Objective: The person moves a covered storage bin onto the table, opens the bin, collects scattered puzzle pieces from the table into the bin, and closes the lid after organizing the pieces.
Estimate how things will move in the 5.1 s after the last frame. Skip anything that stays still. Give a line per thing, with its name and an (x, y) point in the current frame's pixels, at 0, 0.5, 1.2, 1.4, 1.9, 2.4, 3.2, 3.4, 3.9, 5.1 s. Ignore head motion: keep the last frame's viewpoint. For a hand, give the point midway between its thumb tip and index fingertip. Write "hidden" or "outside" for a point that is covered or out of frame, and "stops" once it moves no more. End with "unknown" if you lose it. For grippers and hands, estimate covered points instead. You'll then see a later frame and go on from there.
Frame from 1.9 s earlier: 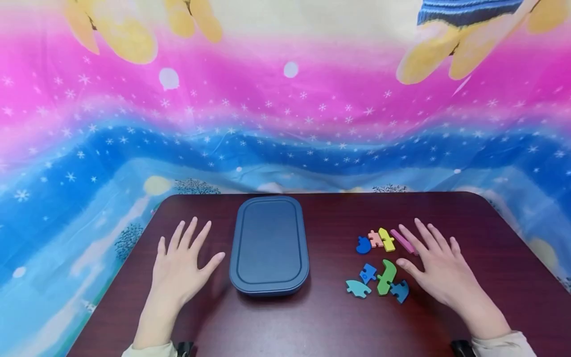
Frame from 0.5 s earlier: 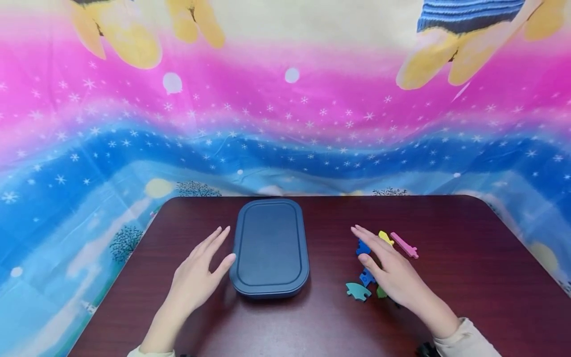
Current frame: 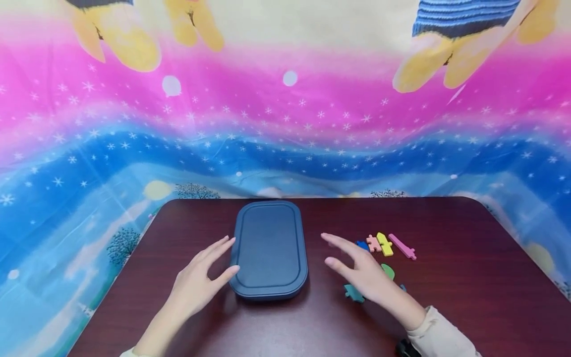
left hand: (239, 254) (245, 269) (250, 289) (251, 290) (251, 296) (251, 295) (250, 283) (247, 265) (239, 235) (243, 229)
right hand: (327, 248) (311, 265) (301, 280) (297, 283) stops

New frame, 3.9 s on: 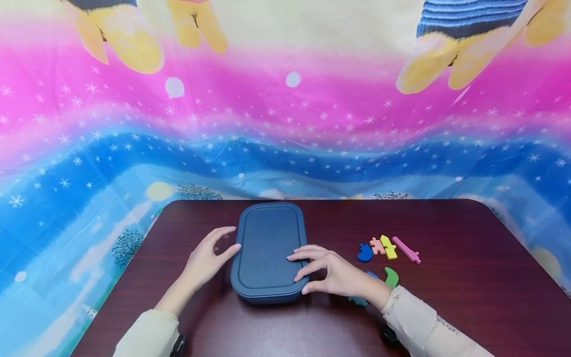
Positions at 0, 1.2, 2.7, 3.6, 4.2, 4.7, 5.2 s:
dark blue bin lid: hidden (270, 250) (270, 250) (271, 250) (269, 247) (256, 246) (236, 250)
left hand: (241, 237) (245, 231) (246, 231) (246, 231) (243, 229) (227, 230) (208, 234)

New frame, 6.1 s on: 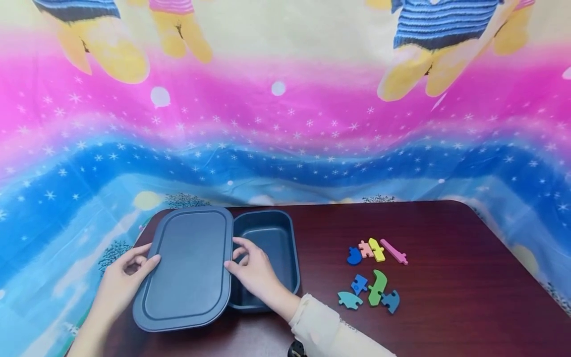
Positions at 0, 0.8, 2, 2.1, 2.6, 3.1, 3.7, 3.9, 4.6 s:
dark blue bin lid: (186, 267) (155, 275) (152, 279) (153, 277) (165, 276) (171, 279) stops
left hand: (157, 250) (123, 262) (121, 264) (124, 262) (135, 264) (144, 269) (143, 266) (144, 264) (164, 259)
right hand: (230, 251) (199, 267) (188, 281) (189, 280) (197, 279) (197, 283) (197, 279) (195, 281) (188, 307)

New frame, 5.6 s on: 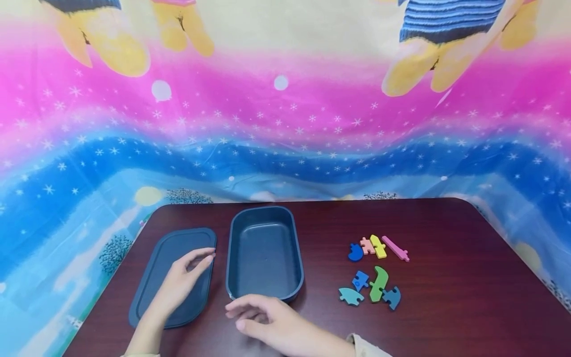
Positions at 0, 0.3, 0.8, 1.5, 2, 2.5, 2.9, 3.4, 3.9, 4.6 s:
mint teal puzzle piece: (351, 296) (351, 296) (351, 296) (351, 296) (351, 296) (351, 296) (351, 296) (350, 295) (349, 291) (333, 274)
left hand: (215, 252) (225, 249) (232, 242) (237, 243) (238, 245) (239, 248) stops
right hand: (234, 317) (258, 308) (301, 293) (348, 277) (350, 285) (352, 291) (349, 300) (348, 302) (346, 297) (332, 278)

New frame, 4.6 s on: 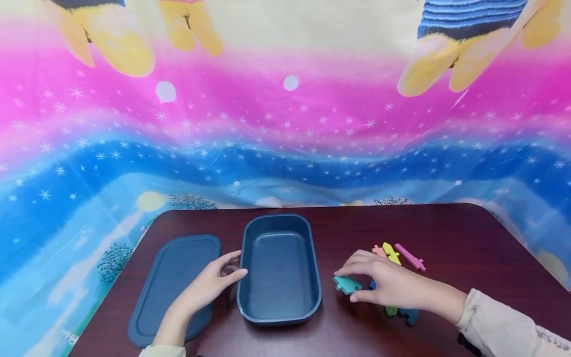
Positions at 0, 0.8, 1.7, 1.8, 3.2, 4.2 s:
mint teal puzzle piece: (347, 285) (314, 283) (289, 286) (288, 286) (288, 298) (288, 298)
right hand: (345, 290) (311, 291) (286, 292) (285, 293) (294, 286) (332, 286)

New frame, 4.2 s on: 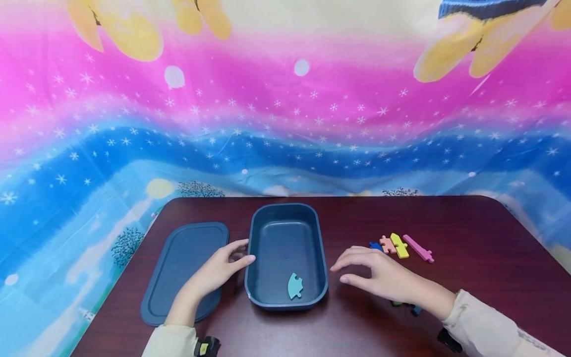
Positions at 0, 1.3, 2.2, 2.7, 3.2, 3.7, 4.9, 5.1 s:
medium blue puzzle piece: hidden (380, 282) (380, 282) (380, 282) (381, 280) (379, 278) (363, 276) (358, 274)
right hand: (339, 276) (382, 283) (383, 279) (380, 281) (378, 284) (378, 280) (361, 280) (356, 279)

